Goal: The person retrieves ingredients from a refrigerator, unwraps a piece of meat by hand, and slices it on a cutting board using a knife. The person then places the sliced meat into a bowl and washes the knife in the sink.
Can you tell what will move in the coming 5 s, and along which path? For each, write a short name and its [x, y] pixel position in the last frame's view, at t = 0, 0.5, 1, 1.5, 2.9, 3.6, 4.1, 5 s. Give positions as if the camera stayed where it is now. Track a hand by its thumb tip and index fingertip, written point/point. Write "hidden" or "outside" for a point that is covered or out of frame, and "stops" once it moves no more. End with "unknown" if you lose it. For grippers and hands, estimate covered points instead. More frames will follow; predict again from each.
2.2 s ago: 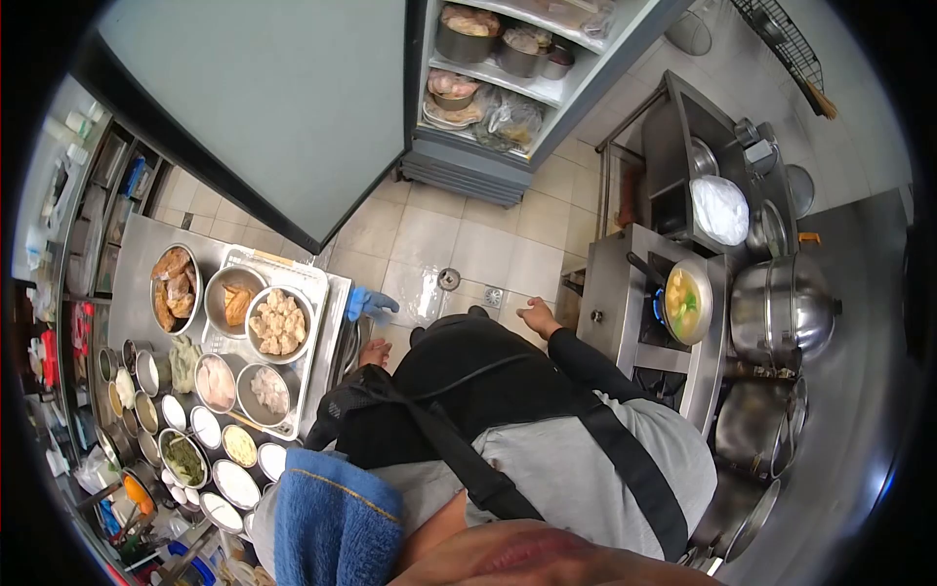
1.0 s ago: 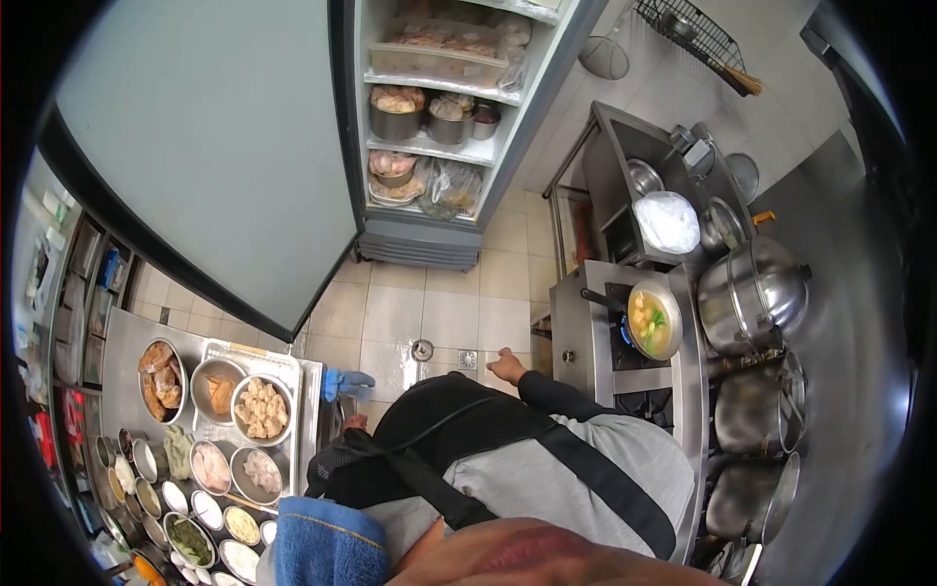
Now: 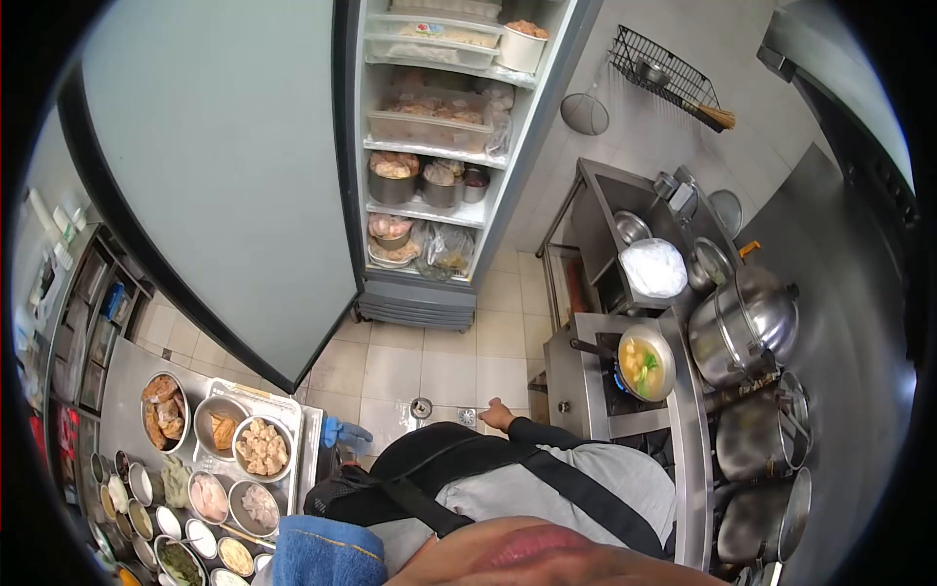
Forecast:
round steel food container: hidden hidden hidden hidden outside outside [555, 118] [495, 202]
piece of pale meat: hidden hidden hidden hidden hidden hidden [578, 101] [512, 183]
clear plastic wrap: hidden hidden hidden hidden hidden hidden [578, 101] [512, 183]
left hand: [364, 455]/[364, 460] [369, 434]/[368, 432] [376, 430]/[374, 429] [335, 381]/[333, 368] [136, 329]/[54, 260] [331, 77]/[327, 53] [534, 108]/[539, 118] [493, 214]/[463, 191]
right hand: [477, 415]/[491, 402] [478, 358]/[493, 345] [497, 385]/[505, 380] [620, 165]/[612, 145] outside outside [569, 145]/[589, 132] [511, 194]/[527, 171]

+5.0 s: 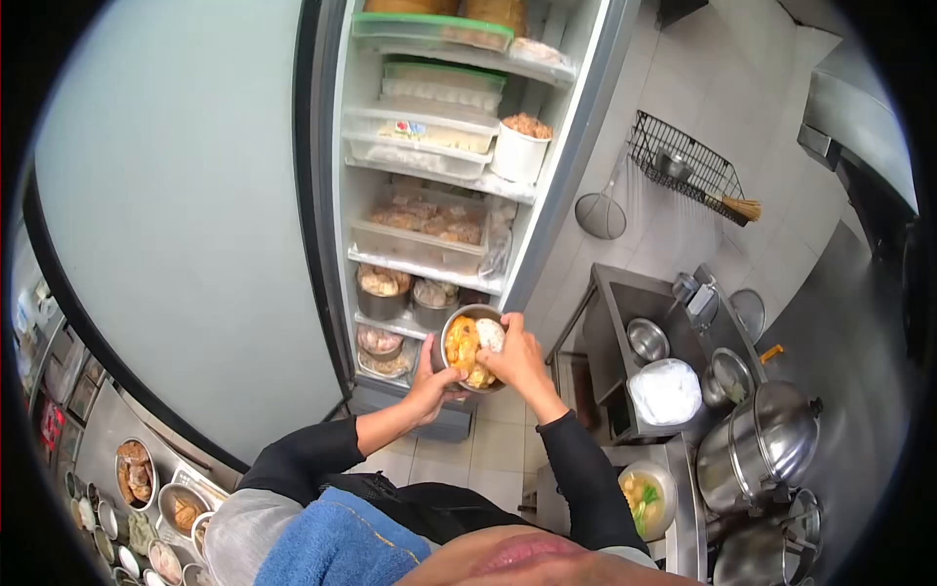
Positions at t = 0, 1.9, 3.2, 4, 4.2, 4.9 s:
piece of pale meat: [490, 335] hidden [344, 404] [156, 298] [148, 285] [142, 243]
clear plastic wrap: [490, 335] hidden [344, 404] [156, 298] [149, 284] [143, 242]

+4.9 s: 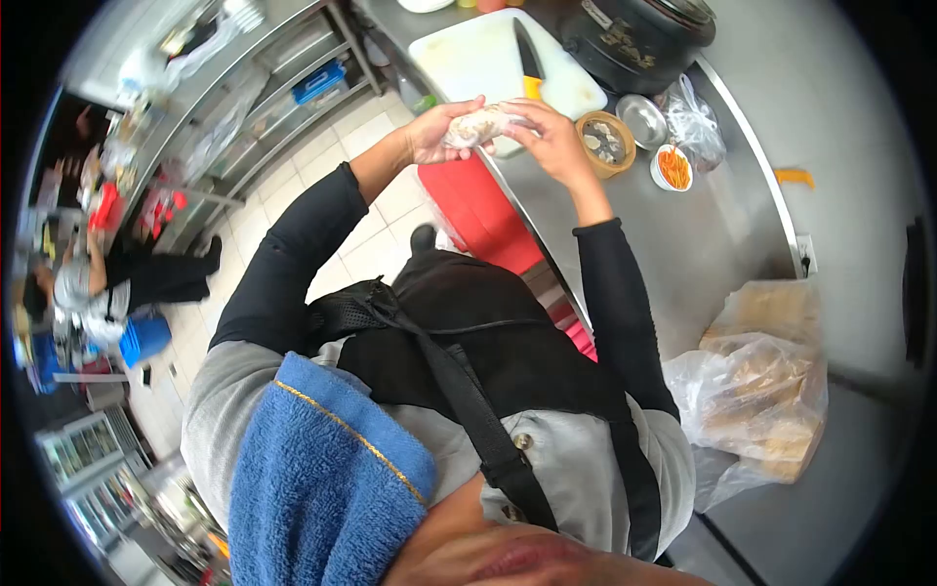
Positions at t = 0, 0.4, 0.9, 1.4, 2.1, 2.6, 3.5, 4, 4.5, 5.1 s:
piece of pale meat: [476, 127] [496, 64] [480, 58] [480, 51] [472, 48] [463, 41] [493, 51] [497, 51] [491, 61] [485, 60]
clear plastic wrap: [480, 126] [499, 64] [495, 55] [497, 47] [486, 43] [493, 52] [502, 60] [506, 52] [498, 62] [498, 65]
left hand: [480, 98]/[498, 129] [495, 49]/[510, 58] [482, 47]/[499, 53] [487, 38]/[498, 42] [473, 36]/[490, 45] [467, 28]/[481, 35] [486, 43]/[505, 45] [488, 39]/[508, 52] [479, 43]/[503, 55] [479, 43]/[497, 53]
right hand: [512, 121]/[513, 106] [529, 48]/[522, 55] [536, 45]/[535, 45] [512, 43]/[509, 43] [509, 22]/[501, 25] [510, 41]/[509, 46] [523, 50]/[514, 49] [513, 50]/[513, 44] [502, 64]/[506, 59] [513, 65]/[513, 60]

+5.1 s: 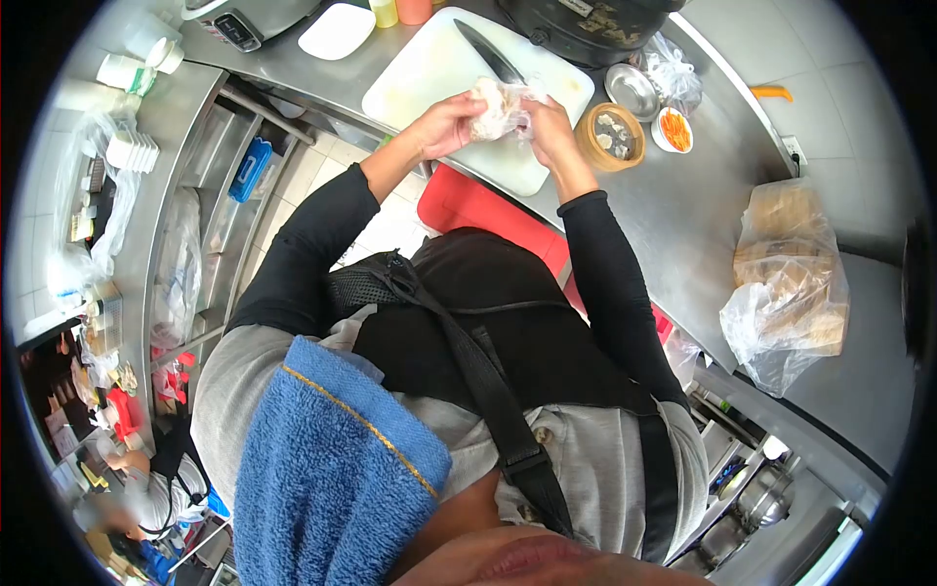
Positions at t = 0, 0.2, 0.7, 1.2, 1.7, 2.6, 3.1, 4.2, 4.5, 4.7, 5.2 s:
piece of pale meat: [490, 110] [486, 106] [478, 107] [489, 112] [471, 108] [463, 120] [476, 120] [489, 126] stops
clear plastic wrap: [508, 111] [512, 108] [514, 118] [520, 122] [506, 116] [520, 96] [610, 147] [628, 392] [631, 359] [625, 357] [617, 343]
pink lidded bin: hidden hidden hidden hidden hidden hidden hidden [640, 326] [637, 325] [620, 318] [607, 305]
left hand: [486, 99]/[503, 98] [481, 87]/[497, 90] [476, 89]/[494, 89] [485, 94]/[498, 95] [458, 91]/[476, 88] [476, 128]/[475, 105] [479, 134]/[497, 106] [624, 298]/[608, 299] [627, 288]/[616, 291] [612, 272]/[604, 274] [601, 294]/[598, 284]
right hand: [521, 103]/[514, 94] [530, 100]/[526, 86] [518, 113]/[509, 103] [529, 113]/[517, 102] [512, 117]/[504, 107] [533, 89]/[522, 83] [636, 170]/[614, 136] [637, 389]/[633, 386] [634, 359]/[632, 358] [622, 354]/[624, 354] [622, 345]/[618, 342]

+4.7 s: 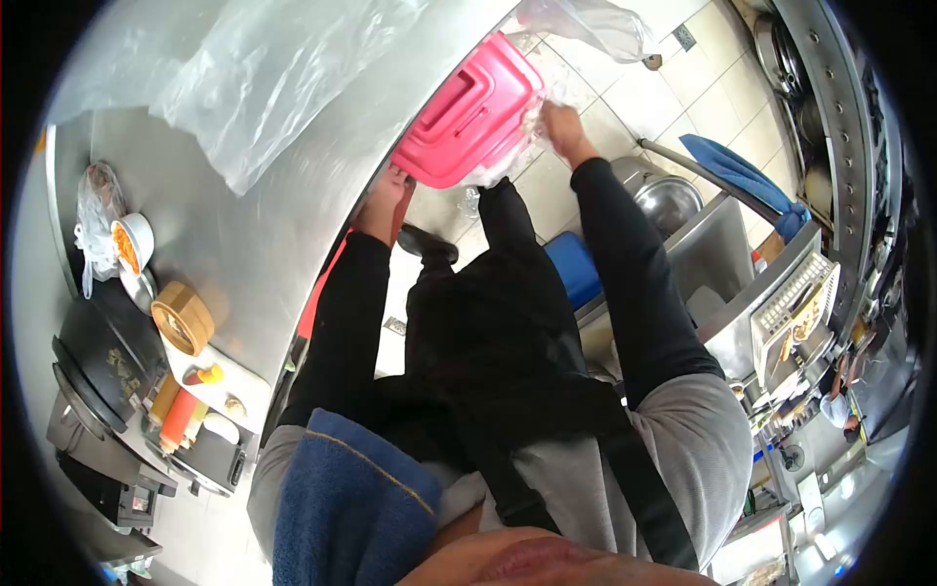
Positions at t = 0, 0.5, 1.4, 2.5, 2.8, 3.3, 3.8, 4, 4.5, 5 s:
clear plastic wrap: [542, 114] [499, 143] [552, 42] hidden hidden hidden hidden hidden hidden hidden
knife with orange handle: [202, 375] [202, 375] [202, 375] [198, 371] [211, 400] [227, 422] [233, 393] [222, 405] [230, 395] [229, 422]
pink lidded bin: [466, 113] [427, 156] [435, 163] stops
left hand: [372, 147]/[387, 142] [391, 199]/[379, 193] [519, 95]/[534, 82] [235, 429]/[223, 428] [230, 425]/[226, 422] [229, 415]/[225, 415] stops
right hand: [533, 122]/[537, 113] [504, 138]/[500, 138] [543, 32]/[542, 21] [212, 387]/[199, 382] [220, 417]/[211, 412] [230, 437]/[226, 437] [238, 405]/[236, 401] [227, 419]/[225, 415] [237, 408]/[235, 404] [231, 437]/[229, 436]

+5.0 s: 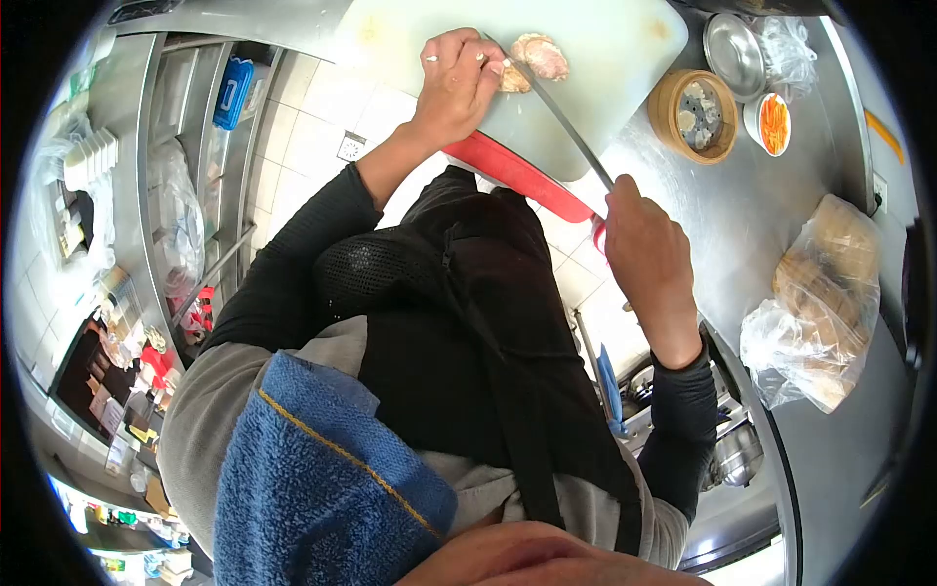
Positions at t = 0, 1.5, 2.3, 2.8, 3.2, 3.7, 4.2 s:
piece of pale meat: [508, 78] [485, 73] [485, 73] [485, 73] [485, 73] hidden hidden
knife with orange handle: [568, 129] [590, 23] [588, 30] [588, 30] [588, 30] hidden hidden
shallow steel bowl: [733, 56] [733, 56] [740, 59] [764, 294] [706, 434] [680, 455] [681, 473]
pale meat slices: [540, 56] [544, 62] [568, 8] [771, 316] [707, 442] [681, 456] [682, 472]
left hand: [497, 68]/[500, 54] [516, 61]/[532, 23] [561, 19]/outside [779, 313]/[790, 288] [719, 431]/[723, 417] [693, 457]/[697, 450] [685, 466]/[688, 466]
right hand: [620, 203]/[624, 201] [600, 70]/[615, 59] [743, 79]/[740, 71] [728, 330]/[737, 330] [678, 446]/[684, 449] [668, 461]/[666, 459] [671, 474]/[668, 474]

